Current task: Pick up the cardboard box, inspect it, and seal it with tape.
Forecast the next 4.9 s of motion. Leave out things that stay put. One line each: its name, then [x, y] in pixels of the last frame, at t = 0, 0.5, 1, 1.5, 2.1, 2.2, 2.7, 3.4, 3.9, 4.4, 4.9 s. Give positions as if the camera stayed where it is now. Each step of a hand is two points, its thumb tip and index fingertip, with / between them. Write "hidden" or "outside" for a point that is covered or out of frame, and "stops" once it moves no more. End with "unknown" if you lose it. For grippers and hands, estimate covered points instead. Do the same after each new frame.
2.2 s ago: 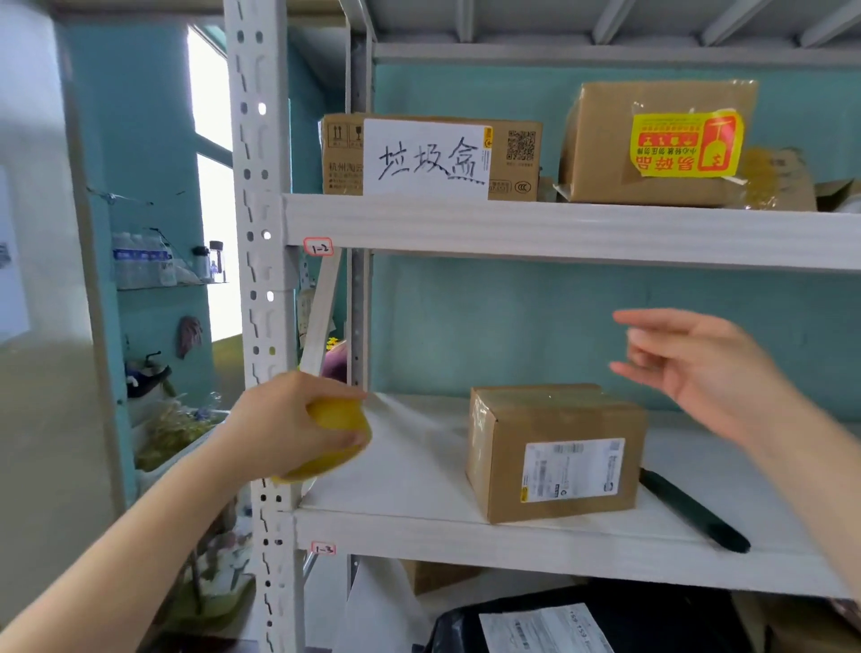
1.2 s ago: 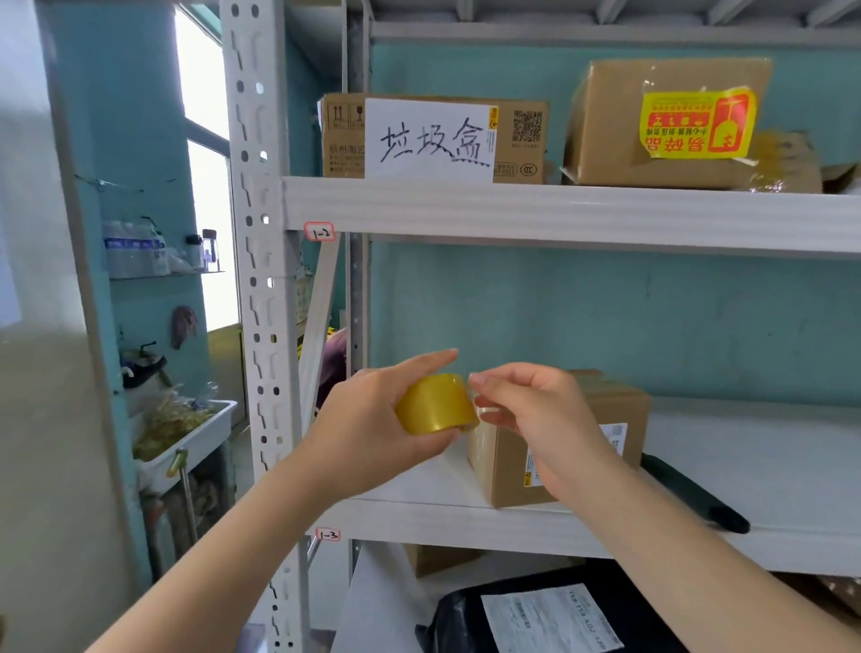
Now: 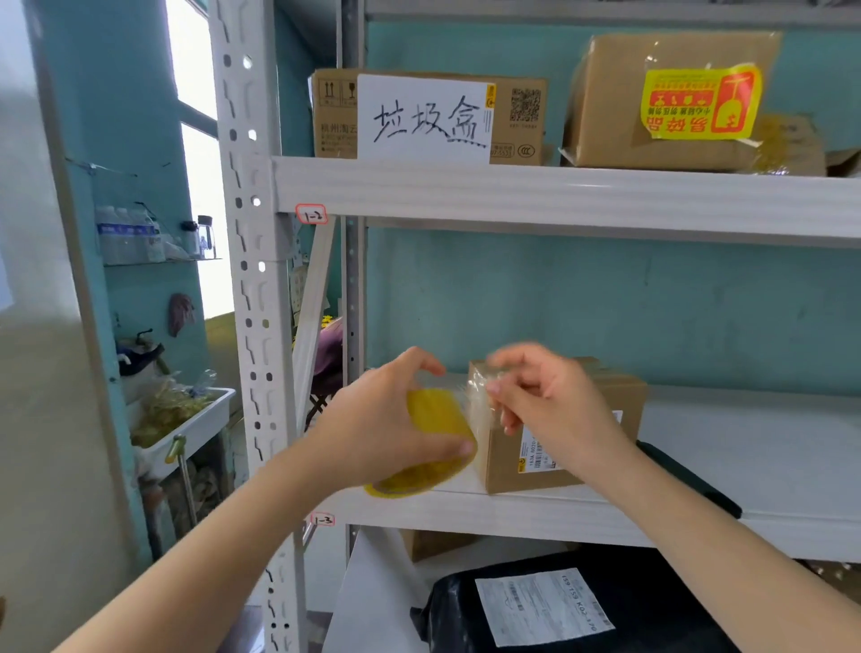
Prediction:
yellow tape roll: [422, 442] [409, 435] [415, 436] [475, 434] [711, 392] [700, 410] [697, 445] stops
larger cardboard box with white label: [558, 427] [558, 427] [558, 427] [558, 427] [549, 426] [551, 425] [506, 422] [501, 416] [487, 391] [456, 416] [463, 421]
left hand: [474, 444]/[445, 369] [465, 446]/[452, 353] [461, 448]/[447, 358] [453, 366]/[451, 336] [513, 467]/[453, 387] [514, 462]/[461, 382] [453, 462]/[434, 383] [445, 365]/[422, 346] [443, 370]/[414, 345] [430, 371]/[432, 361] [465, 328]/[473, 309]
right hand: [488, 384]/[484, 357] [471, 421]/[455, 381] [491, 441]/[506, 353] [498, 484]/[495, 426] [692, 433]/[723, 406] [686, 447]/[709, 417] [693, 458]/[684, 434] [546, 362]/[552, 351] [524, 362]/[541, 381] [490, 382]/[500, 419] [583, 349]/[577, 346]

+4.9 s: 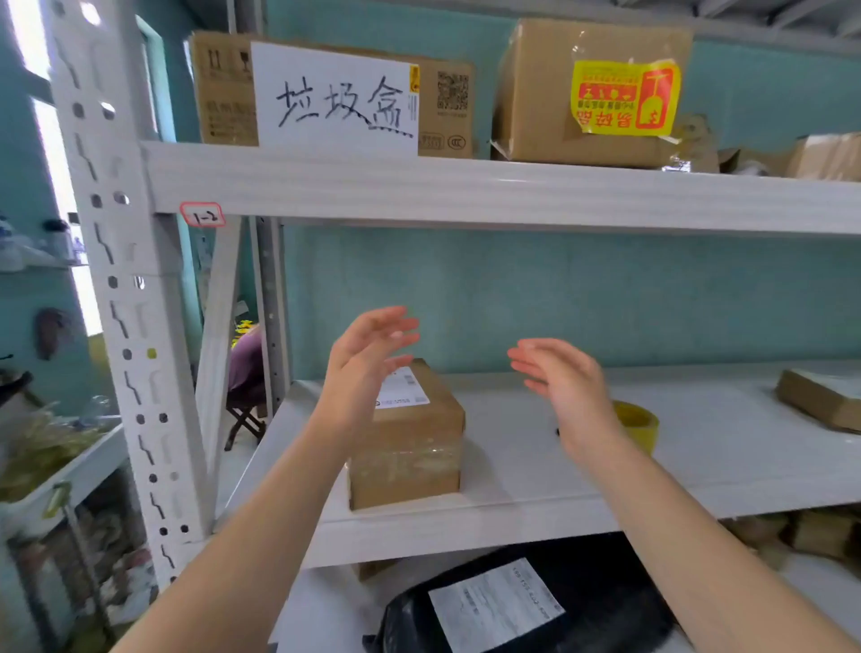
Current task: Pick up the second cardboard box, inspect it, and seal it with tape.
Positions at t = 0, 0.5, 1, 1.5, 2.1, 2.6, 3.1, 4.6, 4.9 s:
small flat cardboard box with label: [823, 400] [823, 400] [823, 400] [823, 400] [823, 400] [823, 400] [844, 377] outside outside
left hand: [401, 338]/[409, 317] [660, 409]/[680, 394] outside outside outside [835, 365]/[818, 362] outside/[843, 363] outside/[860, 327] outside
right hand: [524, 350]/[519, 348] [840, 410]/[838, 412] outside outside outside outside outside outside outside

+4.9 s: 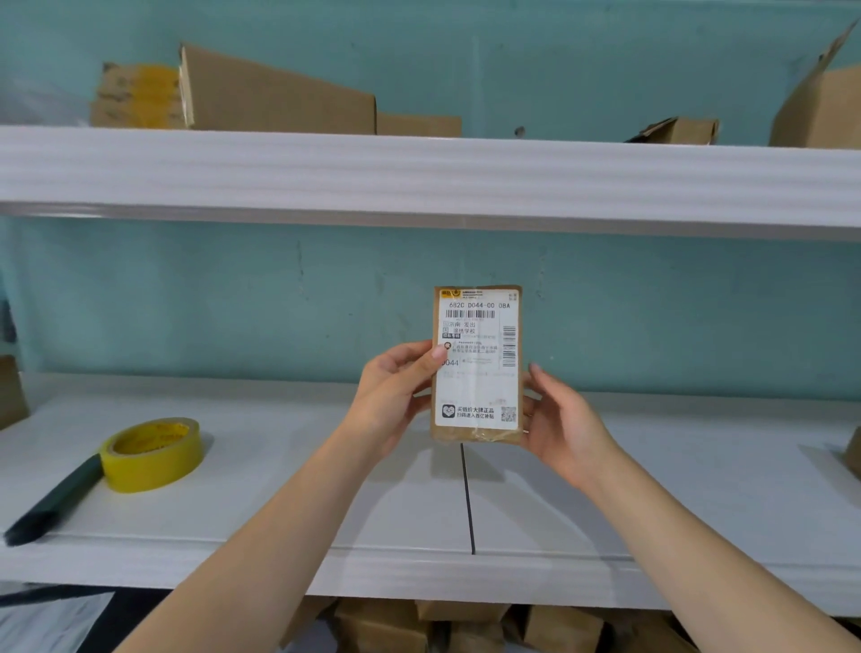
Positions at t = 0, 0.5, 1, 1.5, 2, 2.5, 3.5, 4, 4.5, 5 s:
yellow tape roll: [151, 454] [151, 454] [151, 454] [151, 454] [151, 454] [151, 454] [151, 454] [151, 454] [135, 454] [142, 402]
small flat cardboard box with label: [478, 364] [492, 372] [496, 380] [483, 375] [462, 381] [438, 470] stops
left hand: [445, 353]/[453, 348] [465, 354]/[484, 363] [484, 391]/[494, 372] [444, 369]/[466, 372] [472, 396]/[431, 375] [396, 437]/[364, 466] [15, 443]/[31, 415] [55, 443]/[67, 426] [115, 438]/[103, 452] [83, 395]/[76, 398]
right hand: [521, 372]/[493, 373] [497, 392]/[497, 365] [500, 396]/[496, 367] [519, 391]/[509, 366] [490, 413]/[480, 392] [477, 434]/[487, 458] [226, 403]/[218, 414] [112, 426]/[112, 428] [101, 460]/[118, 453] [95, 414]/[132, 419]

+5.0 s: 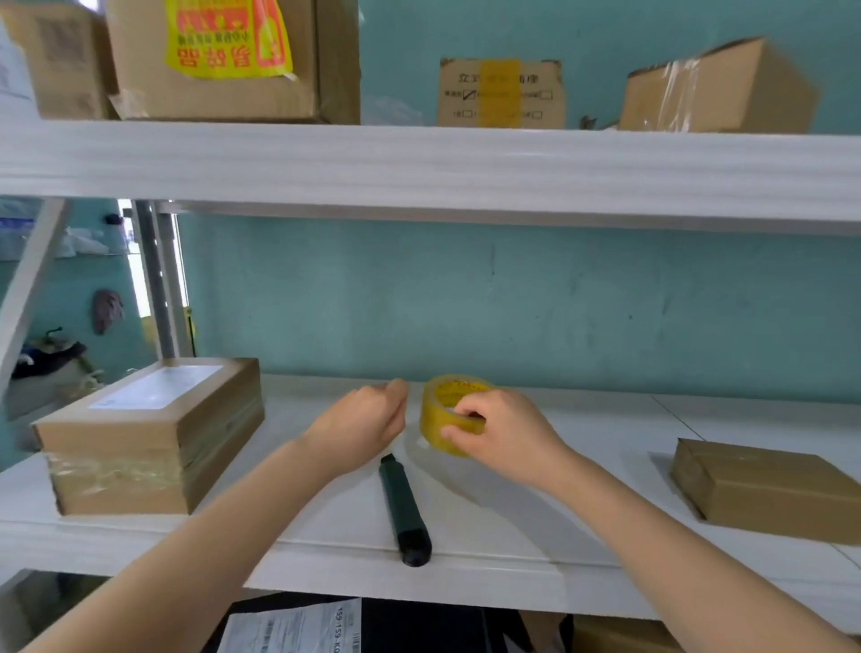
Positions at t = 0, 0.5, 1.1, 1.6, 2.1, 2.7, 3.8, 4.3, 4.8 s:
yellow tape roll: [456, 413] [510, 400] [625, 384] [796, 395] [841, 409] [833, 385] [784, 383] [786, 392] [790, 391]
left hand: [397, 405]/[388, 407] [423, 382]/[426, 391] [566, 381]/[559, 378] [711, 402]/[722, 403] [765, 435]/[802, 433] [752, 360]/[730, 386] [826, 389]/[775, 369] [826, 393]/[786, 368] [832, 404]/[779, 360]
right hand: [443, 427]/[473, 432] [513, 414]/[517, 410] [630, 398]/[638, 395] [843, 421]/[835, 418] outside outside outside outside outside

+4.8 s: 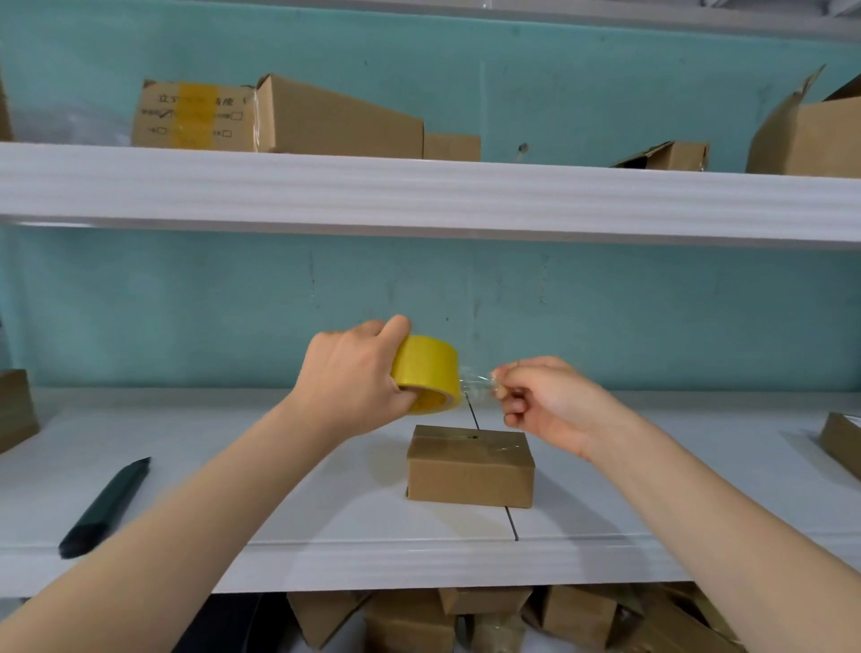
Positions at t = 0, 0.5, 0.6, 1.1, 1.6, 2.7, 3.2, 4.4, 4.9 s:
yellow tape roll: [422, 374] [403, 421] [386, 431] [359, 399] [344, 442] [372, 449] [363, 443] [436, 471] [469, 464]
small flat cardboard box with label: [471, 466] [471, 466] [471, 466] [471, 466] [471, 466] [471, 466] [467, 480] [509, 461] [547, 467]
left hand: [417, 381]/[387, 346] [375, 355]/[410, 404] [396, 366]/[390, 417] [420, 359]/[357, 372] [391, 406]/[353, 411] [401, 435]/[385, 429] [406, 431]/[373, 418] [477, 404]/[439, 436] [454, 426]/[457, 457]
right hand: [493, 384]/[494, 381] [511, 362]/[526, 341] [523, 358]/[542, 342] [522, 354]/[541, 338] [530, 421]/[546, 416] [542, 415]/[539, 379] [431, 505]/[409, 417] [485, 463]/[470, 359] [535, 482]/[477, 372]

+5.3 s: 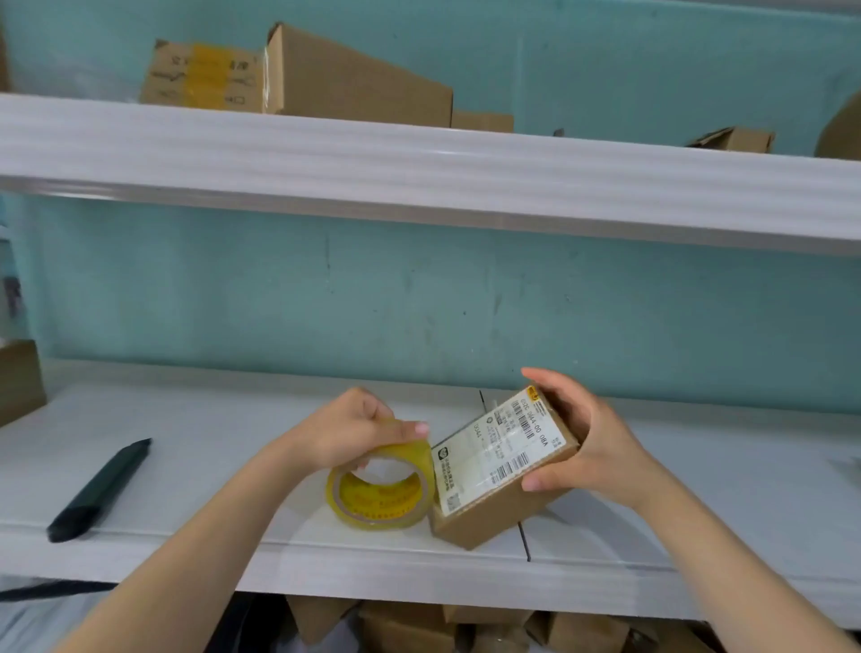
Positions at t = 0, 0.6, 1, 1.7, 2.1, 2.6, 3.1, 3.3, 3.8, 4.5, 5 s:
yellow tape roll: [382, 482] [358, 479] [363, 457] [368, 464] [356, 444] [415, 470] [436, 467] [435, 464] [349, 471] [367, 476] [364, 472]
small flat cardboard box with label: [503, 466] [524, 487] [499, 451] [504, 486] [501, 451] [497, 466] [517, 477] [517, 473] [499, 459] [502, 486] [493, 477]
left hand: [431, 427]/[371, 439] [424, 465]/[379, 452] [434, 462]/[430, 453] [419, 441]/[390, 423] [407, 393]/[355, 404] [464, 402]/[411, 430] [487, 400]/[440, 425] [462, 414]/[447, 451] [418, 413]/[356, 438] [427, 454]/[388, 454] [414, 458]/[387, 458]
right hand: [525, 502]/[513, 379] [548, 531]/[547, 423] [500, 495]/[490, 388] [460, 529]/[432, 431] [484, 490]/[470, 361] [489, 491]/[493, 379] [481, 484]/[469, 372] [504, 493]/[461, 366] [508, 484]/[502, 373] [529, 536]/[529, 429] [509, 495]/[507, 411]

